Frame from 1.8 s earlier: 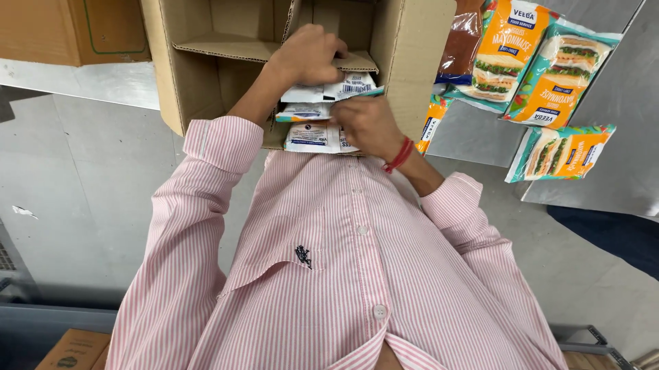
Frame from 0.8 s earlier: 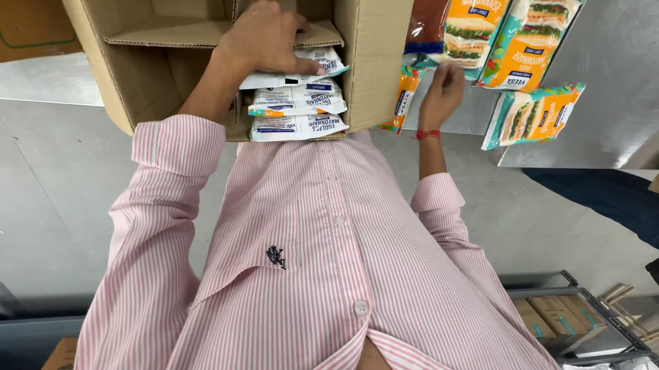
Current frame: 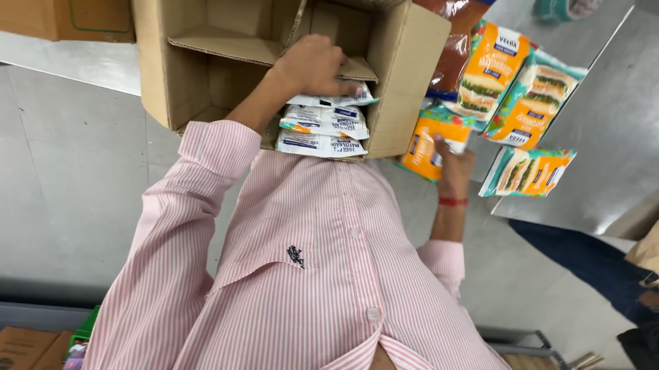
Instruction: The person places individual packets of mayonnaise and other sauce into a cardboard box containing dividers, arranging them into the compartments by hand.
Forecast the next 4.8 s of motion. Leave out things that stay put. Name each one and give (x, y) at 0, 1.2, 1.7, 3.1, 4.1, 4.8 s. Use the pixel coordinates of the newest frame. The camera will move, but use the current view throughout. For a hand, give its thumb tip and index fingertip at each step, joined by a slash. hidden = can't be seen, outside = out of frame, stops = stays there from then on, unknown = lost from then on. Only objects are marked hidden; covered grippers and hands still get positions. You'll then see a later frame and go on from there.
orange and teal mayonnaise packet: (435, 144) (321, 17) (343, 10) stops
orange and teal mayonnaise packet: (491, 72) (491, 72) (502, 73) (567, 97) (331, 47) (314, 40)
left hand: (358, 91)/(338, 64) (362, 72)/(335, 60) (358, 88)/(329, 52) (357, 87)/(331, 53) (340, 114)/(321, 89) (327, 85)/(330, 72)
right hand: (436, 138)/(437, 137) (340, 23)/(329, 5) (469, 61)/(474, 55) (559, 128)/(593, 104) (353, 61)/(361, 44) (345, 49)/(329, 15)

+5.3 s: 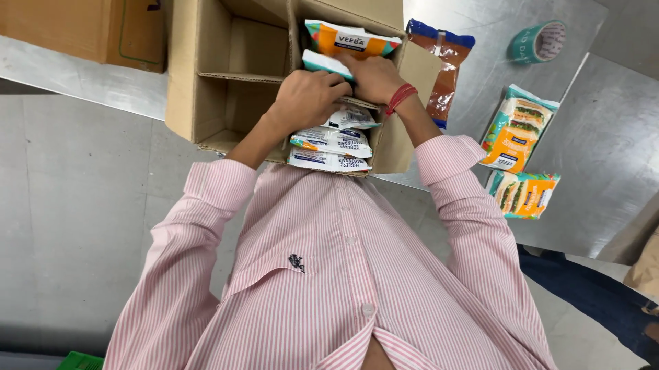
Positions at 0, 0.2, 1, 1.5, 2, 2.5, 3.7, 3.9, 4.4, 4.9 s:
orange and teal mayonnaise packet: (351, 41) (351, 41) (342, 48) (366, 49) (363, 47) (359, 53) stops
orange and teal mayonnaise packet: (327, 65) (328, 67) (322, 74) (369, 81) (367, 80) (350, 77) stops
orange and teal mayonnaise packet: (523, 194) (523, 194) (523, 194) (523, 194) (521, 198) (533, 200) (267, 121) (225, 126) (274, 128) (273, 127)
left hand: (341, 108)/(341, 96) (348, 120)/(342, 97) (351, 109)/(347, 81) (369, 95)/(359, 50) (372, 97)/(352, 51) (368, 138)/(348, 108) (237, 132)/(263, 101) (222, 126)/(253, 110) (224, 124)/(250, 105) (228, 131)/(253, 118)
right hand: (350, 86)/(338, 56) (360, 88)/(346, 67) (359, 70)/(357, 54) (454, 116)/(466, 108) (502, 208)/(504, 225) (527, 193)/(518, 191) (301, 144)/(314, 145) (253, 178)/(266, 130) (306, 206)/(301, 204) (294, 153)/(300, 137)

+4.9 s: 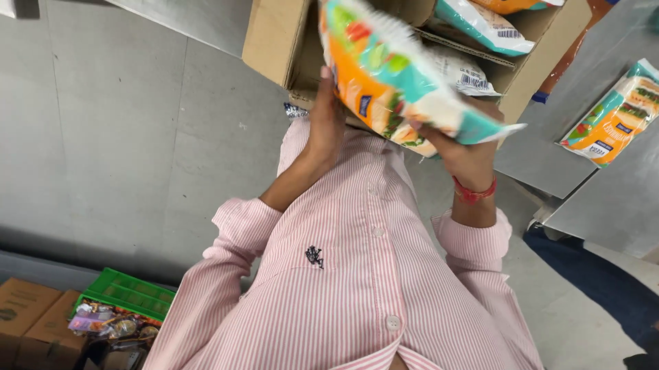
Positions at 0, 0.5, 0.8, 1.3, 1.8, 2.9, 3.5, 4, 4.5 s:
orange and teal mayonnaise packet: (402, 82) (348, 86) (350, 87) (381, 81) (371, 91) hidden hidden (378, 112) (378, 112)
orange and teal mayonnaise packet: (616, 113) (616, 113) (616, 113) (616, 113) (616, 113) (609, 116) (577, 135) (557, 188) (551, 143)
left hand: (329, 78)/(351, 64) (338, 43)/(356, 23) (369, 66)/(363, 64) (381, 68)/(358, 68) (350, 81)/(337, 70) unknown
right hand: (419, 117)/(432, 99) (341, 107)/(333, 85) (352, 108)/(344, 94) (562, 117)/(567, 100) (544, 126)/(552, 111) (615, 146)/(600, 141) (599, 155)/(593, 147) (583, 189)/(579, 184) (577, 192)/(567, 191)

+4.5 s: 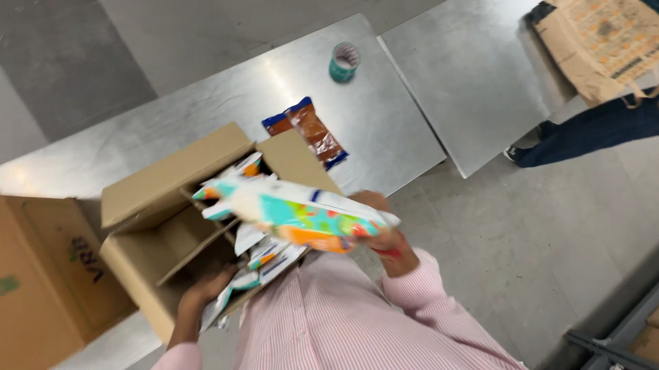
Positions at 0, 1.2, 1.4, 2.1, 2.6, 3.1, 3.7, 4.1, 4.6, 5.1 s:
orange and teal mayonnaise packet: (231, 293) (188, 359) (188, 359) (215, 318) (205, 313) (196, 313) stops
orange and teal mayonnaise packet: (304, 214) (203, 282) (206, 278) (204, 282) (202, 284) (199, 284) (190, 299) (190, 288) (186, 293) (209, 286)
left hand: (235, 266)/(233, 267) (212, 319)/(216, 310) (184, 306)/(194, 296) (216, 244)/(217, 251) (220, 243)/(218, 239) (222, 244)/(219, 242) (226, 254)/(235, 257) (223, 247)/(224, 260) (225, 277)/(227, 283) (222, 258)/(219, 254)
right hand: (335, 221)/(341, 220) (213, 297)/(201, 292) (206, 311)/(190, 300) (223, 317)/(211, 303) (217, 304)/(212, 290) (207, 307)/(206, 295) (207, 309)/(207, 298) (212, 307)/(201, 305) (217, 300)/(211, 289) (276, 225)/(277, 220)

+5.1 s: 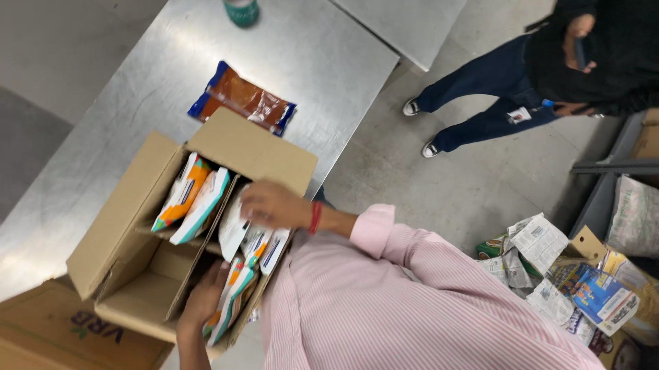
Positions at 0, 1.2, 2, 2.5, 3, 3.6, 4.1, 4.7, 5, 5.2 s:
orange and teal mayonnaise packet: (233, 308) (230, 318) (230, 318) (229, 319) stops
orange and teal mayonnaise packet: (227, 293) (212, 305) stops
red sauce packet with blue ends: (243, 101) (245, 97) (195, 116) (109, 300) (119, 329) (129, 298) (179, 303) stops
left hand: (222, 266)/(220, 262) (235, 276)/(236, 284) (238, 272)/(239, 277) (233, 277)/(240, 283) (229, 283)/(240, 284) (230, 281)/(240, 283) (241, 280)/(238, 284) stops
right hand: (248, 219)/(247, 214) (246, 97)/(237, 104) (106, 188)/(106, 181) (40, 303)/(63, 272) (65, 346)/(79, 296) (84, 307)/(92, 284) (92, 306)/(92, 288) (191, 275)/(186, 273) (191, 275)/(187, 274) (195, 273)/(188, 281)

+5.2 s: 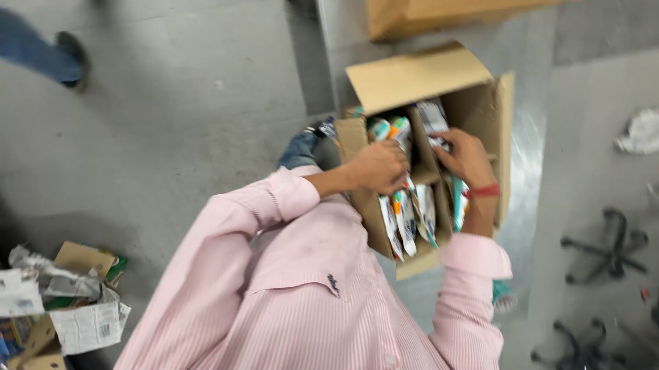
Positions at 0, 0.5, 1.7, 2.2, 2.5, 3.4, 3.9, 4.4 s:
red sauce packet with blue ends: (432, 122) (431, 124) (436, 120) (451, 127) stops
right hand: (433, 147)/(431, 133) (439, 147)/(437, 135) (435, 138)/(436, 136) (472, 128)/(474, 129) (482, 125)/(484, 128) stops

